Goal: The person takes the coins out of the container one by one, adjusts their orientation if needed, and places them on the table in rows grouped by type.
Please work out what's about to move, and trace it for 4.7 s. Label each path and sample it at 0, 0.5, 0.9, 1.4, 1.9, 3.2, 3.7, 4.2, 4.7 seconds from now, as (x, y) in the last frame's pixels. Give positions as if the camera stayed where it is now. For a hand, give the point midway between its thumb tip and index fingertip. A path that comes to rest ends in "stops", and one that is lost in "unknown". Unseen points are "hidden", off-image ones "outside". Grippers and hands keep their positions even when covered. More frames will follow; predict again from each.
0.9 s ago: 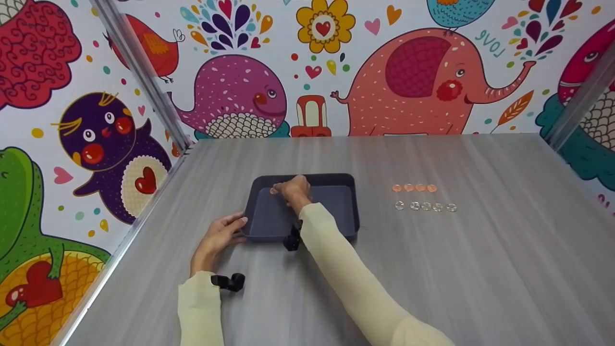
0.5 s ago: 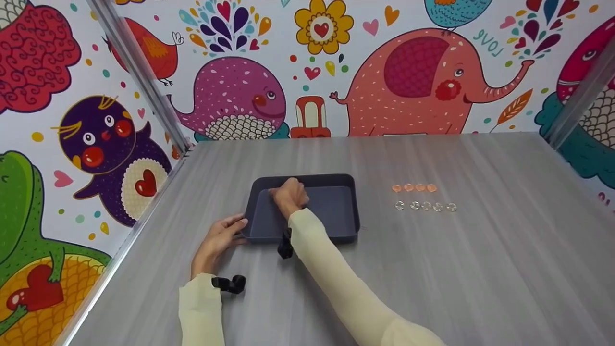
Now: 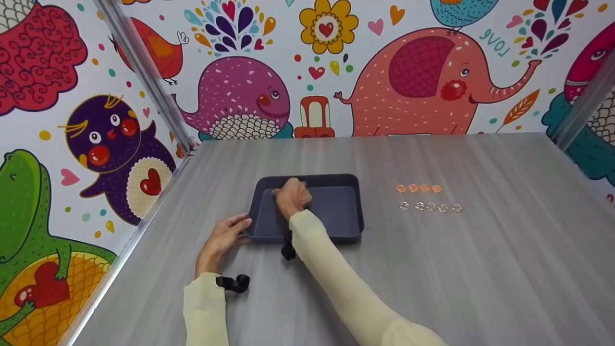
copper-colored coin: (275, 193) (278, 195) (280, 197) hidden hidden (336, 184) (387, 178) (439, 173) (452, 181)
right hand: (283, 195) (283, 196) (283, 200) (282, 205) (283, 206) (332, 191) (384, 186) (435, 180) (448, 187)

